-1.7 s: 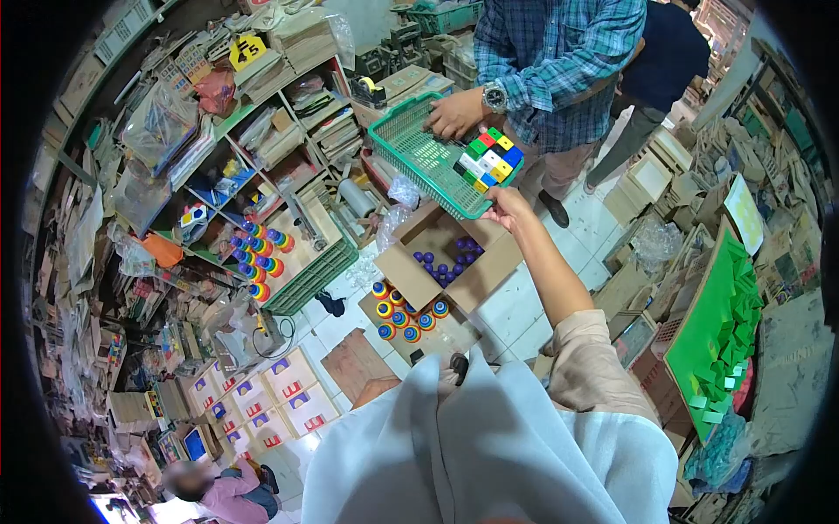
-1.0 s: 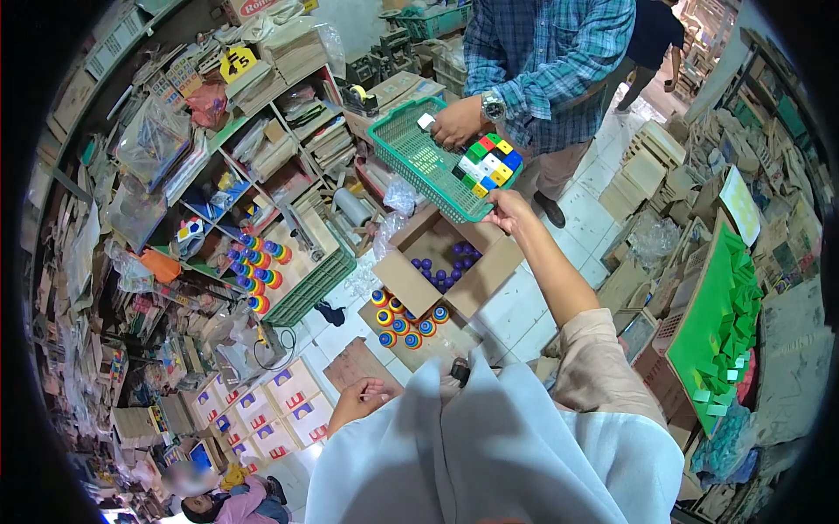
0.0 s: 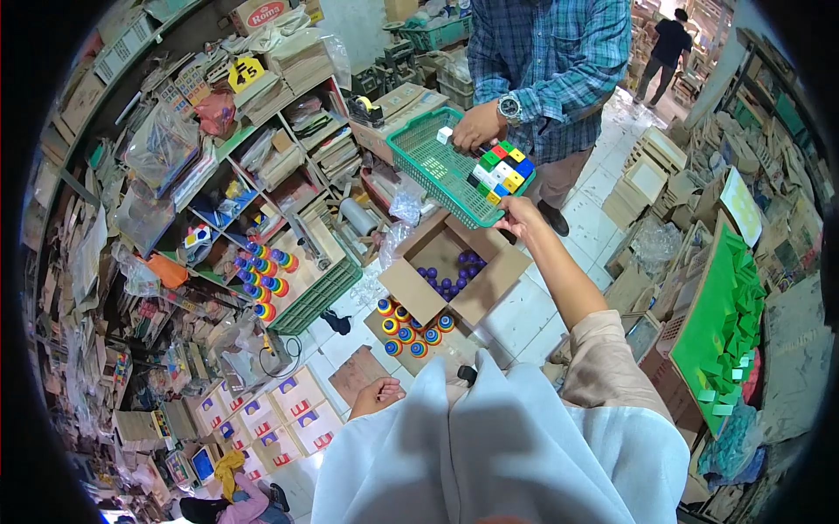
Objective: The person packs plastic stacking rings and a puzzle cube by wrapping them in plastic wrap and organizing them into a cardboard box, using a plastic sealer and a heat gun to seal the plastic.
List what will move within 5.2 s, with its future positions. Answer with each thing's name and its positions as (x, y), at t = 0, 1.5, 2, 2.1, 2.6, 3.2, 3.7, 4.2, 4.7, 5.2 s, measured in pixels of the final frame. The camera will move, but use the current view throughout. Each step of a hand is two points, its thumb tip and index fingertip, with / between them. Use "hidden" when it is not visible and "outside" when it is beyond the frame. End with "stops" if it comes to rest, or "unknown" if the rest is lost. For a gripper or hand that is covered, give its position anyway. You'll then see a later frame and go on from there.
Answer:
green plastic basket with colored cubes: (456, 165) (452, 165) (458, 168) (460, 167) (458, 170) (456, 169) (455, 177) (445, 213) (445, 256) (432, 286)
left hand: (402, 396)/(397, 384) (389, 387)/(398, 382) (390, 391)/(396, 381) (390, 392)/(396, 381) (391, 380)/(398, 378) (390, 379)/(399, 379) (392, 387)/(399, 382) (389, 346)/(387, 333) (413, 262)/(409, 248) (441, 262)/(434, 265)
right hand: (497, 203)/(494, 198) (497, 204)/(493, 199) (502, 206)/(497, 202) (503, 206)/(498, 202) (503, 206)/(499, 201) (504, 207)/(500, 202) (502, 213)/(498, 208) (499, 247)/(494, 239) (510, 287)/(503, 275) (506, 309)/(499, 299)

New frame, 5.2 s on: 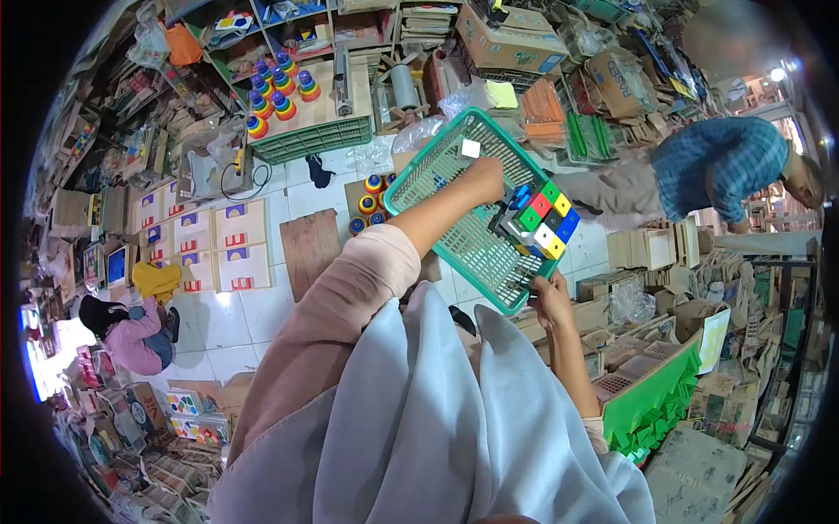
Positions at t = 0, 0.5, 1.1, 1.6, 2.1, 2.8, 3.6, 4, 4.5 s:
green plastic basket with colored cubes: (477, 210) (455, 213) (370, 192) (279, 152) (288, 86) (318, 31) (250, 73) (230, 94) (210, 129)
left hand: (496, 191)/(487, 189) (477, 179)/(476, 160) (217, 305)/(214, 299) (199, 332)/(201, 323) (203, 318)/(208, 313) (239, 199)/(243, 200) (247, 165)/(247, 167) (243, 160)/(241, 161) (243, 170)/(239, 166)
right hand: (533, 280)/(531, 266) (513, 280)/(513, 257) (421, 250)/(420, 234) (303, 204)/(310, 194) (305, 122)/(312, 117) (343, 38)/(348, 35) (281, 57)/(279, 56) (261, 78)/(258, 77) (237, 110)/(236, 109)

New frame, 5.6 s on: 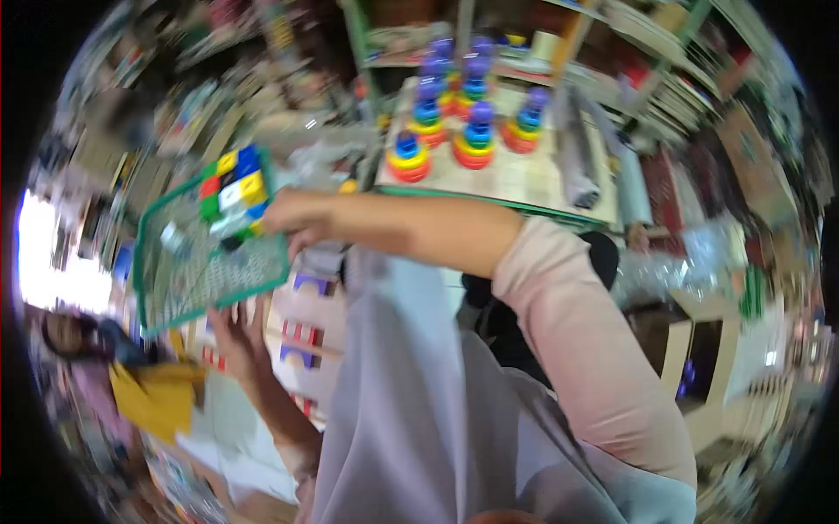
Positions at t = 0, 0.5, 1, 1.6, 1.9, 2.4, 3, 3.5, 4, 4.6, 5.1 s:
green plastic basket with colored cubes: (210, 240) (426, 51) (695, 210) (616, 280) (590, 323) (600, 353) stops
left hand: (211, 309)/(214, 289) (478, 288)/(488, 255) (527, 223)/(523, 205) (452, 169)/(466, 163) (458, 169)/(473, 165) (471, 176)/(478, 174) (467, 176)/(474, 175) (422, 142)/(440, 134) unknown
right hand: (276, 243)/(266, 237) (544, 81)/(535, 77) (741, 263)/(740, 257) (631, 363)/(633, 349) (589, 383)/(592, 373) (587, 403)/(591, 397) (587, 402)/(590, 397) (578, 421)/(578, 410) unknown

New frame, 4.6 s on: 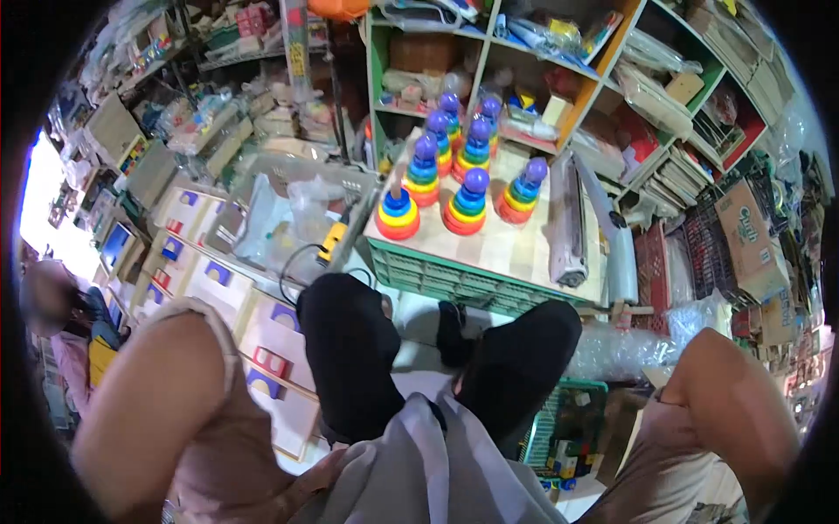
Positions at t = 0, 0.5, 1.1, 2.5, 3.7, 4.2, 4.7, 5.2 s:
ring stacker without top ball: (397, 214) (397, 214) (395, 213) (533, 359) (708, 282) (599, 319) (555, 352) (551, 350)

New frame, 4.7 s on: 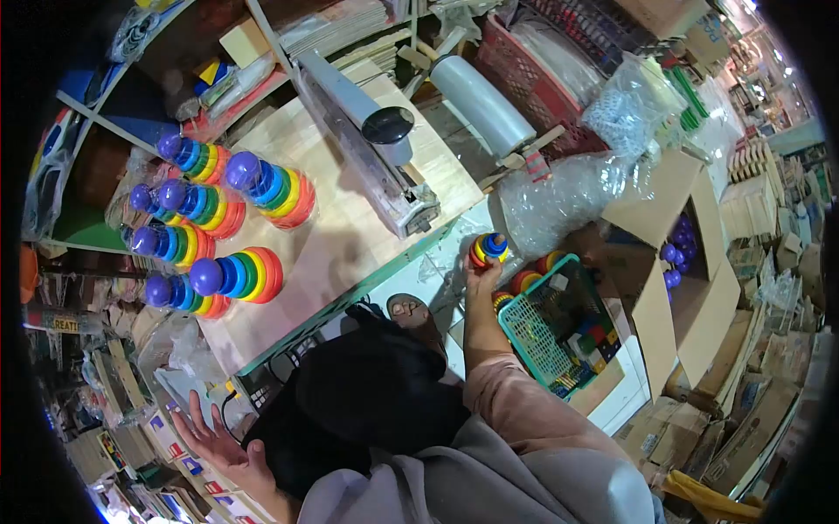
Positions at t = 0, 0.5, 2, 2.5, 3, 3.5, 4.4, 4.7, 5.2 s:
rainbow ring stacker with purple ball: (240, 276) (240, 276) (207, 353) stops
plastic-wrapped rainbow ring stacker: (273, 189) (273, 189) (271, 192) (282, 183) (281, 193) (281, 192) (278, 197) (285, 190) (291, 177)
yellow heat gun: (227, 375) (227, 375) (227, 375) (227, 375) (227, 375) (227, 375) (221, 372) (227, 364) (194, 451)
gray plastic basket: (184, 380) (184, 380) (184, 380) (184, 380) (184, 380) (199, 386) (211, 374) stops
left hand: (254, 439)/(175, 409) (230, 387)/(165, 366) (243, 367)/(189, 361) (238, 427)/(179, 446) (223, 454)/(205, 471) (260, 415)/(259, 417) (222, 376)/(226, 381) (234, 366)/(246, 372) (221, 471)/(215, 458)
right hand: (486, 257)/(492, 249) (481, 252)/(479, 251) (290, 243)/(292, 171) (262, 216)/(276, 172) (256, 225)/(262, 195) (255, 228)/(261, 192) (254, 230)/(259, 195) (261, 226)/(270, 188) (270, 212)/(276, 177)

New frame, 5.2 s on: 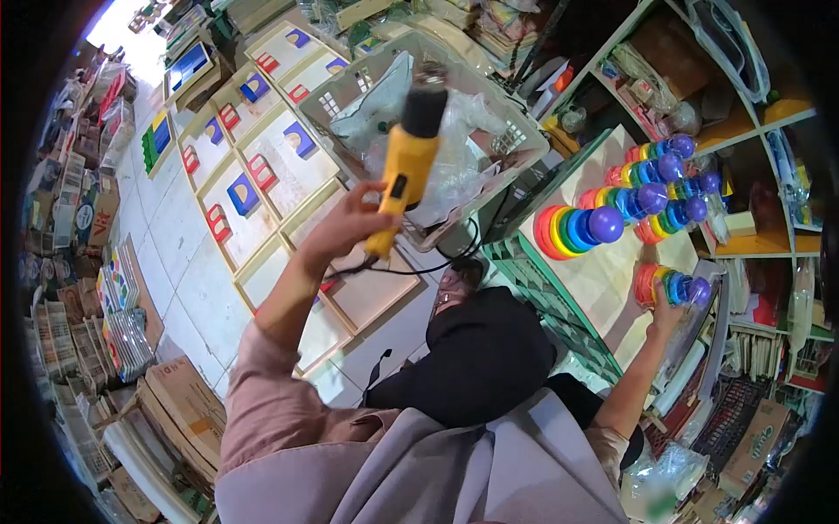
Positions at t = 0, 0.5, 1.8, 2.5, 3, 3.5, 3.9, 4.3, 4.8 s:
yellow heat gun: (409, 164) (365, 318) (433, 296) stops
crumpled clear plastic bags: (446, 147) (446, 147) (446, 147) (438, 133) (390, 112) (340, 97) (333, 94) (354, 66) (411, 80)
left hand: (395, 219)/(390, 191) (368, 367)/(354, 341) (410, 300)/(415, 306) (452, 151)/(461, 131) (381, 101)/(383, 95) (353, 98)/(358, 91) (341, 107)/(345, 100) (361, 37)/(365, 32) (399, 69)/(402, 64)

